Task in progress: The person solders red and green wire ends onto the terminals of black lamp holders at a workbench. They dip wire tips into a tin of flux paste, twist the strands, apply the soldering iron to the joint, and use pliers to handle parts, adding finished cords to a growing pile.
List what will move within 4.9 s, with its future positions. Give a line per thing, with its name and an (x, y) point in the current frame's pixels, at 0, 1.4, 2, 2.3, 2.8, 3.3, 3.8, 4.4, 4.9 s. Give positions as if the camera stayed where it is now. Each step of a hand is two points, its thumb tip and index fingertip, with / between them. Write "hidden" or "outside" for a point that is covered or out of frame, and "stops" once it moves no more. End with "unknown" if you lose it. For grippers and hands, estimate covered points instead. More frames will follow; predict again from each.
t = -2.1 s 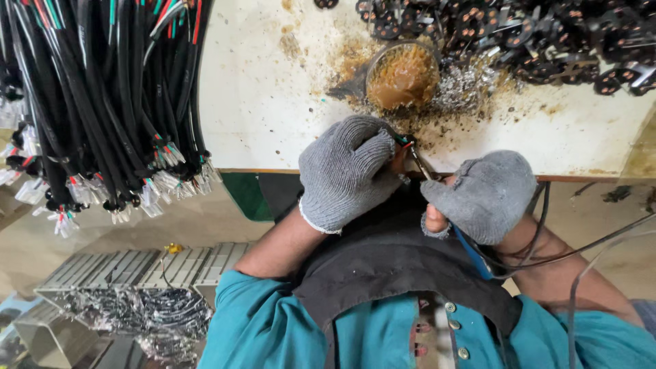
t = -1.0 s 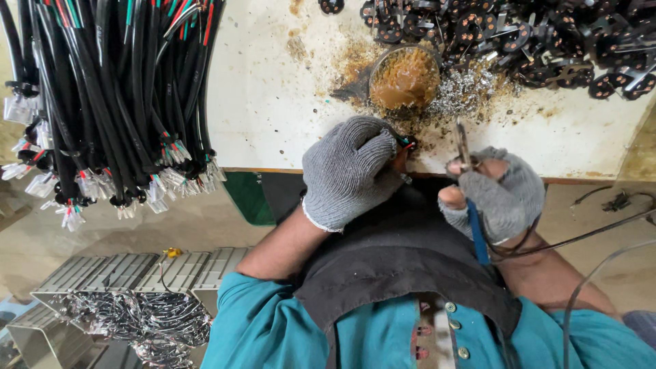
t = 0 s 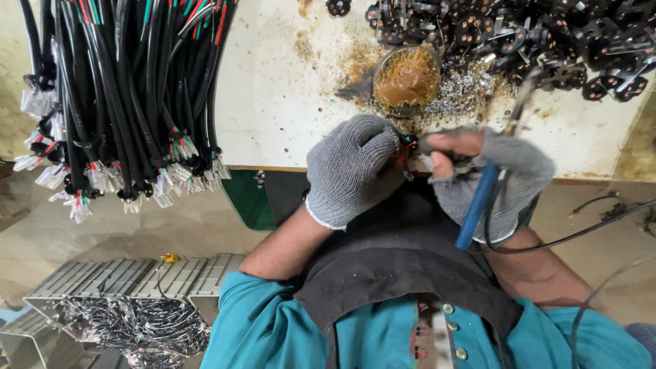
blue-handled soldering iron: (494, 166) (399, 328) (435, 141) (497, 264) (557, 289) (534, 279) (556, 290) (526, 290) (503, 273)
round black lamp holder: hidden hidden hidden (414, 244) (466, 267) (480, 268) (511, 232) (492, 240) (476, 229)
left hand: (400, 157)/(395, 145) (263, 357)/outside (360, 256)/(350, 244) (419, 253)/(414, 222) (438, 277)/(456, 263) (447, 274)/(480, 271) (490, 247)/(510, 237) (474, 251)/(493, 240) (454, 237)/(477, 226)
right hand: (429, 144)/(431, 139) (346, 288)/(371, 283) (386, 124)/(437, 102) (444, 237)/(458, 239) (499, 284)/(539, 276) (507, 262)/(509, 260) (515, 295)/(526, 272) (497, 286)/(502, 295) (478, 274)/(495, 280)

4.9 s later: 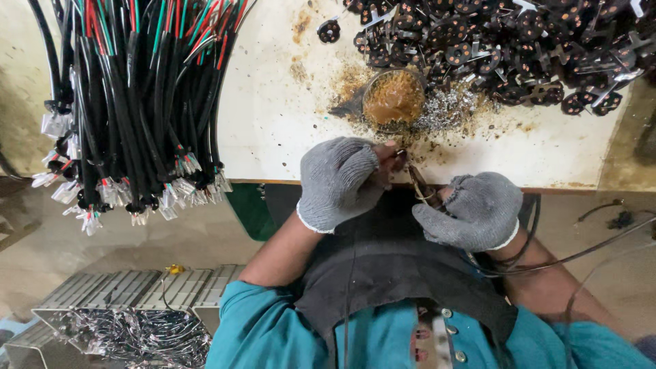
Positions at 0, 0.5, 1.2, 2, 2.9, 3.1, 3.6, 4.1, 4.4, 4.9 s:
blue-handled soldering iron: (445, 215) (435, 210) (436, 183) (444, 153) (434, 155) (477, 179) (459, 197) (470, 193) (430, 226) (471, 183)
round black lamp holder: (400, 156) (392, 151) (387, 148) (368, 138) stops
black cord with red and green wires: hidden hidden hidden hidden (86, 127) (342, 184) (373, 196) (368, 183) (350, 178) (333, 174)
left hand: (383, 168)/(396, 149) (377, 173)/(386, 145) (347, 213)/(330, 207) (270, 144)/(267, 150) (109, 171)/(110, 172) (314, 206)/(311, 197) (378, 208)/(376, 191) (362, 201)/(361, 185) (357, 191)/(351, 166) (351, 184)/(343, 175)
right hand: (422, 219)/(437, 223) (423, 215)/(421, 208) (415, 170)/(422, 166) (391, 148)/(420, 141) (393, 150)/(414, 142) (416, 168)/(433, 155) (397, 210)/(409, 194) (399, 197)/(409, 188) (394, 208)/(395, 196) (398, 175)/(406, 170)

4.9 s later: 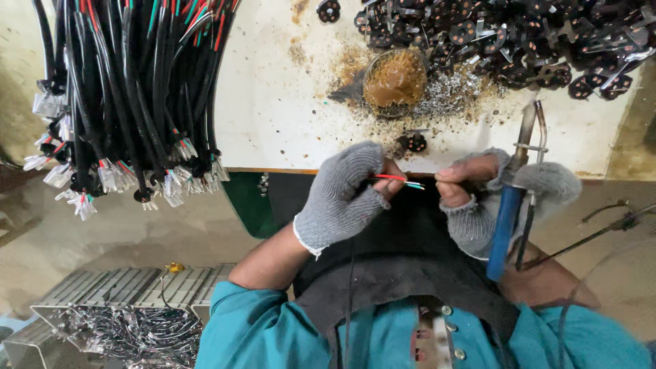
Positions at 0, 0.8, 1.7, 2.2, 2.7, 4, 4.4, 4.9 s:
blue-handled soldering iron: (515, 187) (474, 175) (449, 149) (426, 160) (455, 178) (434, 215) (431, 213) (437, 212)
round black lamp holder: (414, 142) (414, 142) (386, 127) (379, 131) (379, 145) stops
black cord with red and green wires: (377, 177) (375, 174) (306, 102) (306, 104) (358, 160) (367, 153) stops
left hand: (396, 187)/(388, 178) (386, 184)/(383, 171) (332, 105)/(320, 104) (331, 103)/(321, 100) (363, 176)/(357, 158) (371, 161)/(361, 149) stops
right hand: (437, 178)/(447, 174) (413, 186)/(445, 163) (408, 141)/(437, 148) (382, 145)/(399, 144) (405, 189)/(423, 160) (414, 205)/(411, 190) (411, 205)/(407, 192) (414, 208)/(413, 195)

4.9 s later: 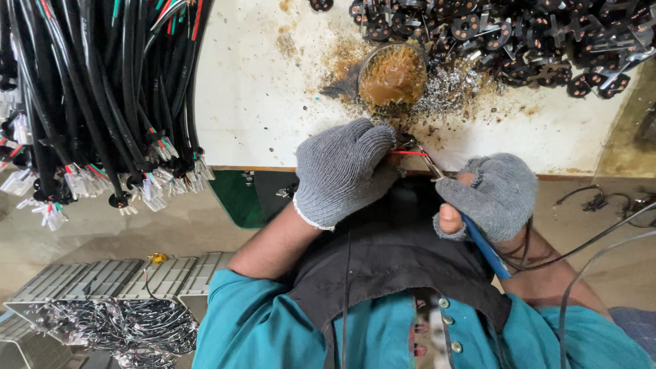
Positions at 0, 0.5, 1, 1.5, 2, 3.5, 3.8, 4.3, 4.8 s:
blue-handled soldering iron: (458, 207) (454, 210) (456, 212) (478, 200) (470, 206) (472, 163) (491, 169) (494, 176) (496, 185)
round black lamp holder: (405, 141) (405, 141) (405, 141) (405, 141) (405, 141) (407, 141) (410, 142) (410, 142) (415, 171)
black cord with red and green wires: (391, 152) (392, 153) (395, 155) (392, 154) (394, 152) (395, 153) (395, 154) (396, 157) (400, 171)
left hand: (394, 156)/(388, 146) (399, 161)/(388, 148) (398, 161)/(391, 147) (398, 165)/(387, 148) (400, 160)/(386, 148) (402, 159)/(391, 145) (401, 157)/(390, 146) (403, 159)/(396, 143) (393, 184)/(398, 162)
right hand: (433, 203)/(434, 191) (432, 203)/(429, 189) (433, 197)/(431, 185) (455, 185)/(460, 172) (436, 206)/(446, 170) (421, 157)/(440, 146) (424, 160)/(478, 147) (437, 163)/(469, 163) (436, 170)/(441, 172)

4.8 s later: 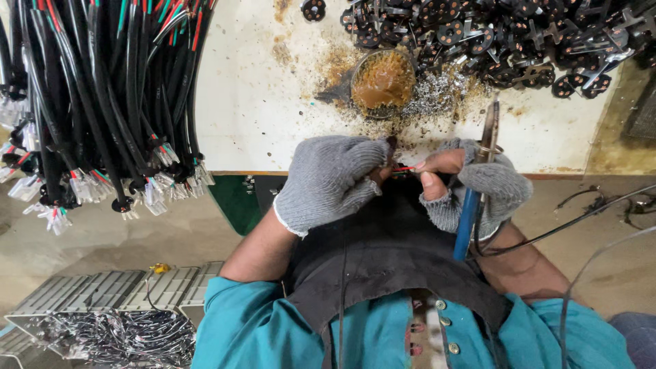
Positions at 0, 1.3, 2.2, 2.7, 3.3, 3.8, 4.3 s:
blue-handled soldering iron: (478, 181) (481, 185) (463, 187) (476, 184) (474, 180) (479, 201) (493, 163)
round black lamp holder: (400, 169) (406, 170) (400, 148) (395, 151) (389, 146) (349, 146) (322, 71)
black cord with red and green wires: (385, 170) (377, 178) (385, 184) (383, 188) (376, 191) (352, 200) (319, 124)
left hand: (378, 183)/(383, 161) (389, 186)/(387, 168) (396, 189)/(389, 186) (387, 199)/(383, 190) (395, 203)/(389, 188) (374, 187)/(357, 185) (353, 117)/(337, 116)
right hand: (420, 168)/(425, 170) (421, 175)/(428, 174) (406, 198)/(416, 176) (411, 186)/(419, 180) (414, 198)/(418, 187) (423, 188)/(438, 188) (428, 146)/(443, 146)

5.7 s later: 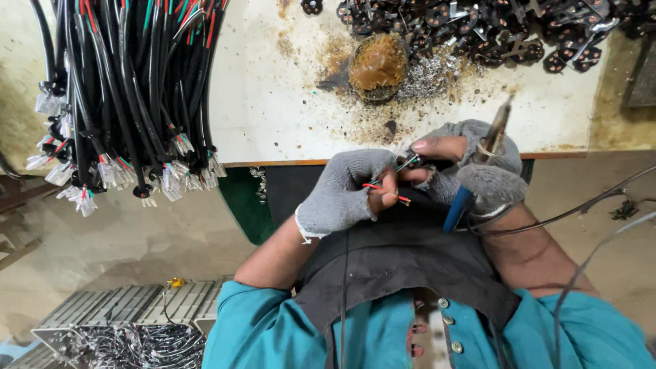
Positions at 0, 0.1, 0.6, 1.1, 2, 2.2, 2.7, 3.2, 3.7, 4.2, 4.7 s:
blue-handled soldering iron: (476, 172) (473, 166) (440, 146) (438, 142) (442, 184) (439, 188) (439, 191) (446, 187) (439, 195) (442, 189) (472, 147)
round black lamp holder: (418, 159) (420, 154) (393, 128) (392, 123) (388, 117) (387, 116) (386, 116) (386, 116) (385, 116) (387, 117) (389, 123)
black cord with red and green wires: (369, 184) (374, 181) (376, 141) (378, 137) (379, 130) (377, 128) (377, 128) (377, 128) (377, 128) (377, 129) (378, 135)
left hand: (394, 198)/(385, 198) (396, 198)/(388, 191) (378, 156)/(373, 141) (381, 146)/(375, 131) (384, 138)/(375, 123) (382, 138)/(375, 123) (382, 140)/(374, 126) (382, 134)/(375, 125) (383, 139)/(374, 125) (384, 134)/(374, 126) (385, 136)/(374, 133)
right hand: (411, 165)/(416, 138) (412, 158)/(418, 137) (401, 139)/(408, 130) (399, 136)/(407, 133) (422, 178)/(416, 165) (419, 186)/(416, 169) (421, 192)/(417, 173) (426, 180)/(419, 167) (425, 198)/(415, 175) (425, 187)/(420, 168) (436, 144)/(449, 120)

